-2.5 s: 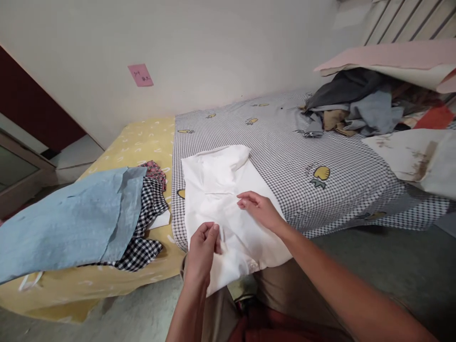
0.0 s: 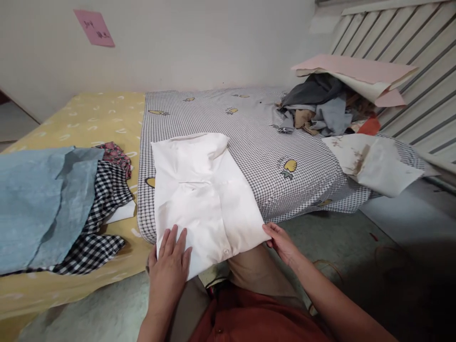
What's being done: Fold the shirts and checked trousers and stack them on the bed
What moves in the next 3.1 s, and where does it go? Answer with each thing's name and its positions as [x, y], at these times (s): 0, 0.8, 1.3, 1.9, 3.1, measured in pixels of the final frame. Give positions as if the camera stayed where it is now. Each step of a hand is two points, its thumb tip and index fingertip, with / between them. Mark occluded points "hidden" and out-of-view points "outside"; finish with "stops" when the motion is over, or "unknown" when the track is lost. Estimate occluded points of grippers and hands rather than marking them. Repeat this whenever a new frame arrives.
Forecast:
left hand: [185, 247]/[185, 231] [137, 272]/[141, 258] [139, 245]/[158, 229] [152, 234]/[166, 220] [157, 236]/[165, 217]
right hand: [263, 225]/[269, 235] [275, 233]/[274, 230] [271, 198]/[251, 195] [245, 204]/[233, 200] [247, 201]/[233, 198]

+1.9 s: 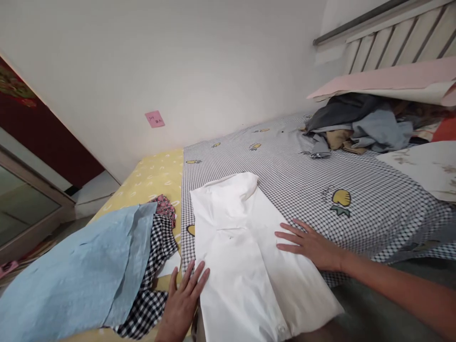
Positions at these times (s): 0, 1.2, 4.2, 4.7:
white collared shirt: [246, 255] [249, 254] [232, 219] [232, 220]
left hand: [196, 288]/[209, 271] [201, 290]/[207, 267] [192, 231]/[192, 228] [190, 236]/[193, 233]
right hand: [293, 251]/[277, 247] [295, 247]/[277, 243] [274, 209]/[271, 200] [278, 203]/[274, 207]

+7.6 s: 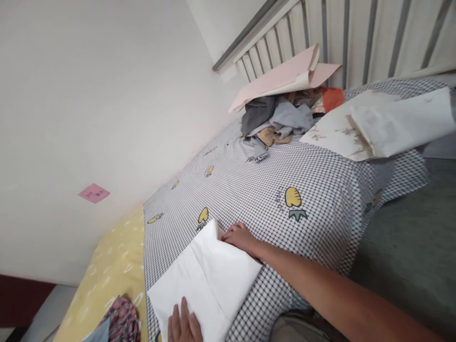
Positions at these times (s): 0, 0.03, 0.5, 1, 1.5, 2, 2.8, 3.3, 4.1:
white collared shirt: [204, 285] [204, 285] [206, 286] [207, 283] [205, 290] [214, 290] [209, 290] [214, 287] [211, 291]
right hand: [226, 246]/[221, 249] [227, 247]/[221, 250] [219, 229]/[220, 242] [232, 233]/[222, 217] [208, 229]/[200, 218] [217, 242]/[214, 229] [241, 262]/[234, 245] [245, 259]/[239, 243] [236, 306]/[216, 282]

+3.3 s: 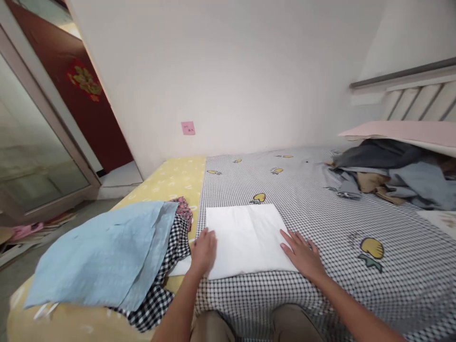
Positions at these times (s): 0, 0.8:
left hand: [210, 240]/[213, 235] [193, 251]/[194, 239]
right hand: [284, 244]/[281, 232] [264, 261]/[256, 237]

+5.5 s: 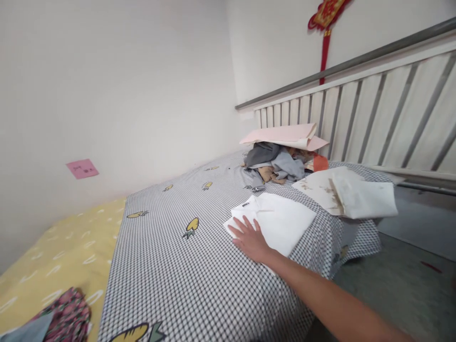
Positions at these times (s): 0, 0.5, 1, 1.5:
right hand: [234, 240]/[229, 228] [234, 255]/[225, 245] [236, 238]/[234, 229] [240, 237]/[241, 233]

